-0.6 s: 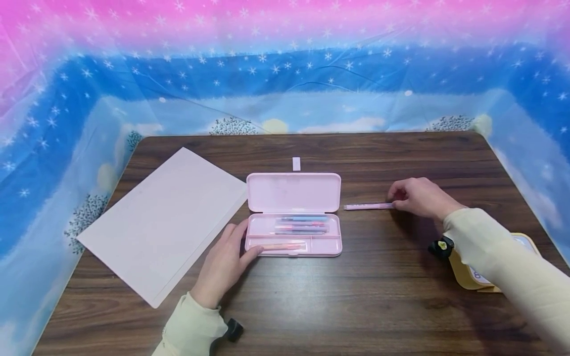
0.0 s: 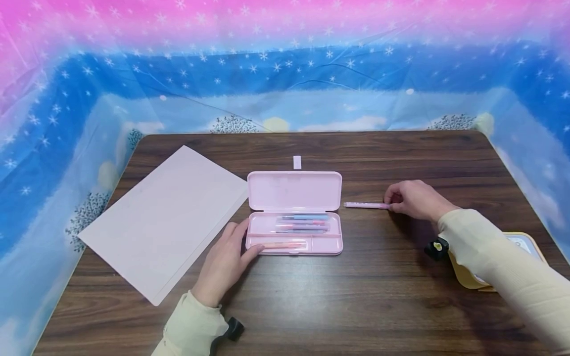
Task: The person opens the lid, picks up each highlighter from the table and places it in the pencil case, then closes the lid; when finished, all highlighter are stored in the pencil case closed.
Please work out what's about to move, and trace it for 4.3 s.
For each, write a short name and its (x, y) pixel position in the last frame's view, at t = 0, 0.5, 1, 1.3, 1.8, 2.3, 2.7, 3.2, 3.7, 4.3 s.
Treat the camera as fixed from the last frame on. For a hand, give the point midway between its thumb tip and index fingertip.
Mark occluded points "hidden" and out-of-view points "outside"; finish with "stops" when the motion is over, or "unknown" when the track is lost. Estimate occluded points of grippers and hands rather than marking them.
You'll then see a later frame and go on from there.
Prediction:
pale pink highlighter: (370, 206) (373, 203) (353, 207) (325, 214) (298, 229) (285, 237) (282, 238) (277, 239) stops
right hand: (378, 206) (384, 206) (367, 209) (343, 213) (315, 224) (302, 234) (299, 234) (297, 233) (304, 221) (333, 178)

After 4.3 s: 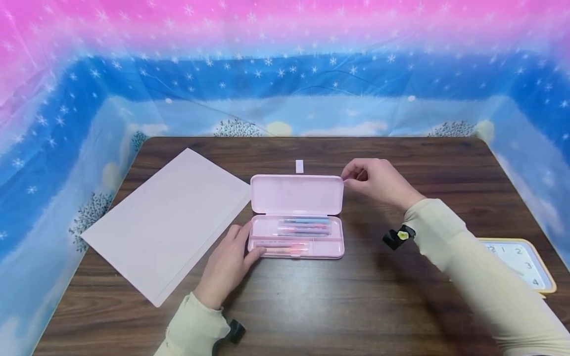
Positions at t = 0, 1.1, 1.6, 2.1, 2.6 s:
pink pencil case with hinged lid: (297, 216) (296, 219) (295, 226) (296, 231) (296, 234)
left hand: (255, 231) (254, 231) (242, 204) (245, 217) (249, 238)
right hand: (335, 181) (334, 189) (335, 205) (335, 220) (333, 239)

